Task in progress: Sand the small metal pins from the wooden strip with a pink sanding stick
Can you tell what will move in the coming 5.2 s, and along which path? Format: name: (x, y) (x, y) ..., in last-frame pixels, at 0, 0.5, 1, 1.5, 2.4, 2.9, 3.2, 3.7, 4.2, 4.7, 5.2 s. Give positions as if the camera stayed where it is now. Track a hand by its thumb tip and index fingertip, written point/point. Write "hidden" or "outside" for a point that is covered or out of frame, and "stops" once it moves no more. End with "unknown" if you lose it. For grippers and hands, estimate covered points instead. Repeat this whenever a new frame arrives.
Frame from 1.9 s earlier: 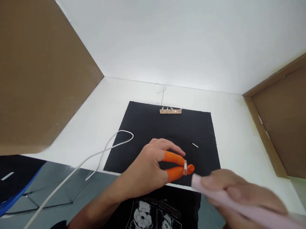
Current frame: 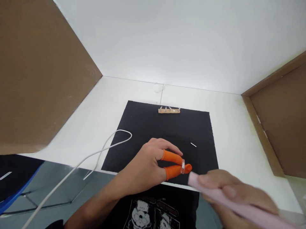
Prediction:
pink sanding stick: (243, 209) (226, 214) (243, 210) (257, 199) (258, 193) (241, 212) (259, 191) (258, 194) (253, 201) (236, 214) (231, 220)
right hand: (212, 198)/(229, 191) (208, 208)/(213, 202) (219, 199)/(229, 191) (217, 186)/(233, 184) (213, 183)/(236, 182) (210, 195)/(221, 193) (213, 179)/(237, 177) (213, 179)/(235, 178) (212, 187)/(228, 188) (209, 197)/(217, 196) (201, 200)/(208, 198)

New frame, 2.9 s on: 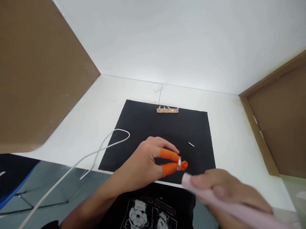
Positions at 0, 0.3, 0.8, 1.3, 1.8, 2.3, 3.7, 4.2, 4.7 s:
pink sanding stick: (237, 209) (255, 189) (253, 192) (248, 199) (231, 212) (226, 218) (253, 187) (248, 188) (231, 206)
right hand: (207, 193)/(217, 191) (210, 177)/(233, 175) (209, 177)/(231, 176) (209, 185)/(224, 186) (206, 195)/(213, 193) (197, 198)/(205, 196) (209, 182)/(230, 180) (208, 180)/(224, 175) (211, 194)/(217, 187)

